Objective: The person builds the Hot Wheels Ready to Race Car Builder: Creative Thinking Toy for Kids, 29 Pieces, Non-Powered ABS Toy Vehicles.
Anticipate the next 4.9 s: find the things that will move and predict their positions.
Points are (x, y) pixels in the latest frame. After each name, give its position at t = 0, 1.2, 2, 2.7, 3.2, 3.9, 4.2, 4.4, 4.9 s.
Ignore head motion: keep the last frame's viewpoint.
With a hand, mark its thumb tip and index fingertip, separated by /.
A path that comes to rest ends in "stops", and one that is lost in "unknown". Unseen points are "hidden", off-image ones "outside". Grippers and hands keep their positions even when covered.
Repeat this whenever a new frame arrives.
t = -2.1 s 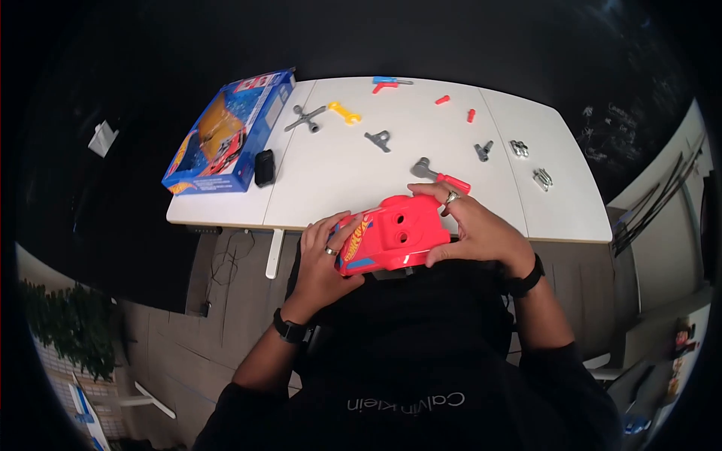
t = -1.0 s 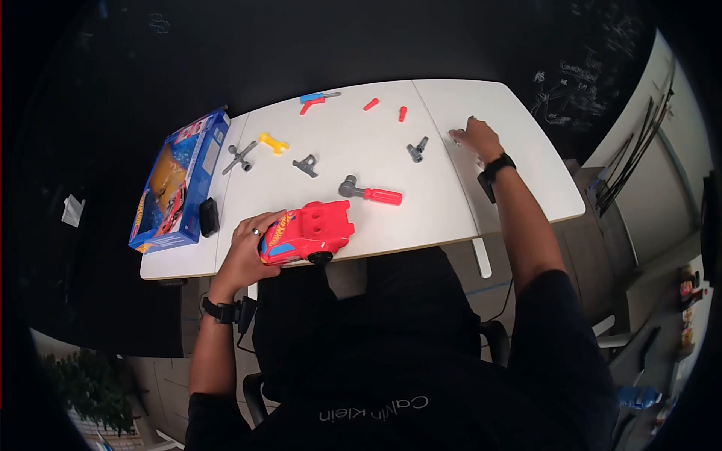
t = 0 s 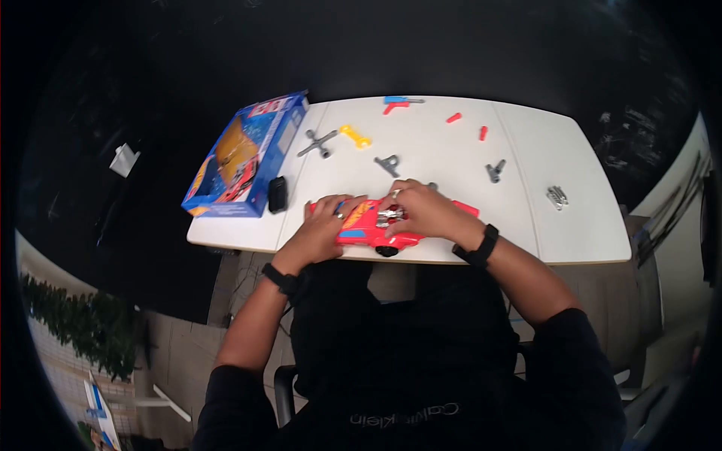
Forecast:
gray toy screw: (492, 174) (395, 203) (389, 208) (394, 207) (393, 212) stops
left hand: (340, 247)/(365, 195) (390, 247)/(380, 222) (389, 251)/(380, 224) stops
right hand: (389, 232)/(384, 207) (405, 196)/(393, 192) (385, 209)/(390, 200) (393, 206)/(393, 199) (402, 200)/(401, 195) (406, 212)/(410, 209) (405, 206)/(389, 204) (412, 206)/(389, 203) (408, 211)/(391, 206)

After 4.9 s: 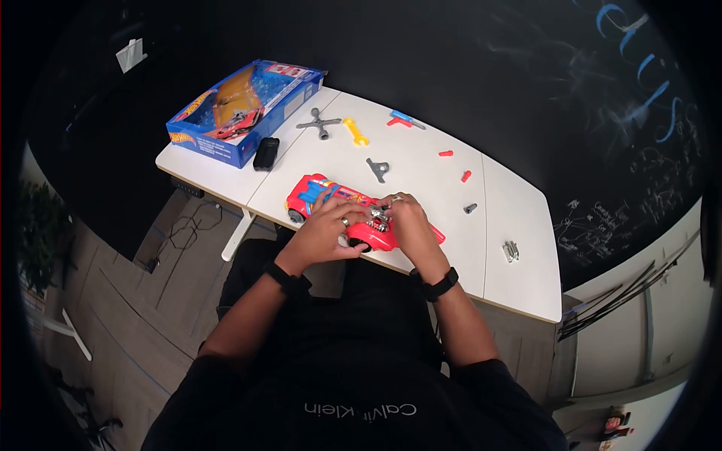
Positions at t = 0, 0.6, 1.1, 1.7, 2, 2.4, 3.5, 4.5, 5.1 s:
gray toy screw: (470, 207) (468, 208) (458, 199) (387, 213) (380, 213) stops
right hand: (392, 214)/(380, 204) (465, 211)/(471, 198) (458, 199)/(461, 195) (391, 219)/(385, 207) (391, 212)/(376, 208) (394, 210)/(384, 208) (376, 221)/(384, 212) (379, 221)/(384, 211) (386, 223)/(384, 217)

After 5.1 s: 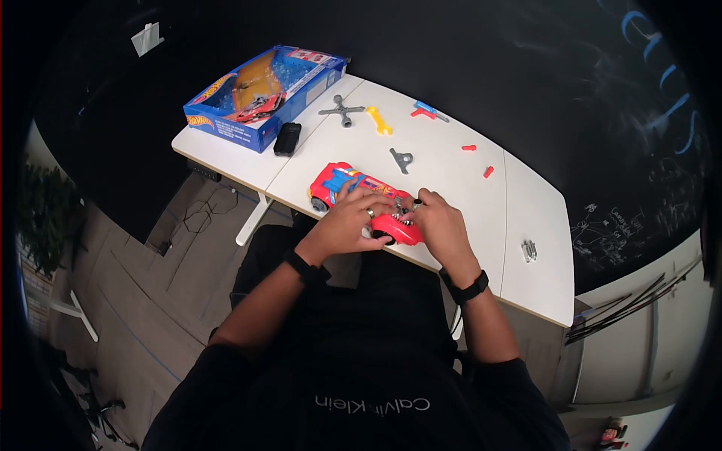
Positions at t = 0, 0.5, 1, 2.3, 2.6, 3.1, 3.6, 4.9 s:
red toy car body: (367, 203) (365, 203) (362, 200) (369, 200) (369, 200) (369, 200) (356, 199) (453, 191)
chrome exhaust pipe piece: (528, 250) (528, 250) (528, 250) (532, 244) (393, 229) (326, 208) (333, 179) (451, 180)
left hand: (387, 239)/(392, 209) (387, 240)/(391, 210) (387, 239)/(394, 210) (310, 194)/(305, 175) (378, 256)/(377, 216) (330, 211)/(338, 212) (325, 201)/(309, 181) (336, 207)/(331, 198)
right hand: (412, 215)/(409, 210) (411, 215)/(406, 202) (407, 216)/(409, 204) (527, 235)/(532, 227) (396, 219)/(400, 211) (337, 235)/(332, 187) (338, 188)/(341, 170) (467, 220)/(471, 166)

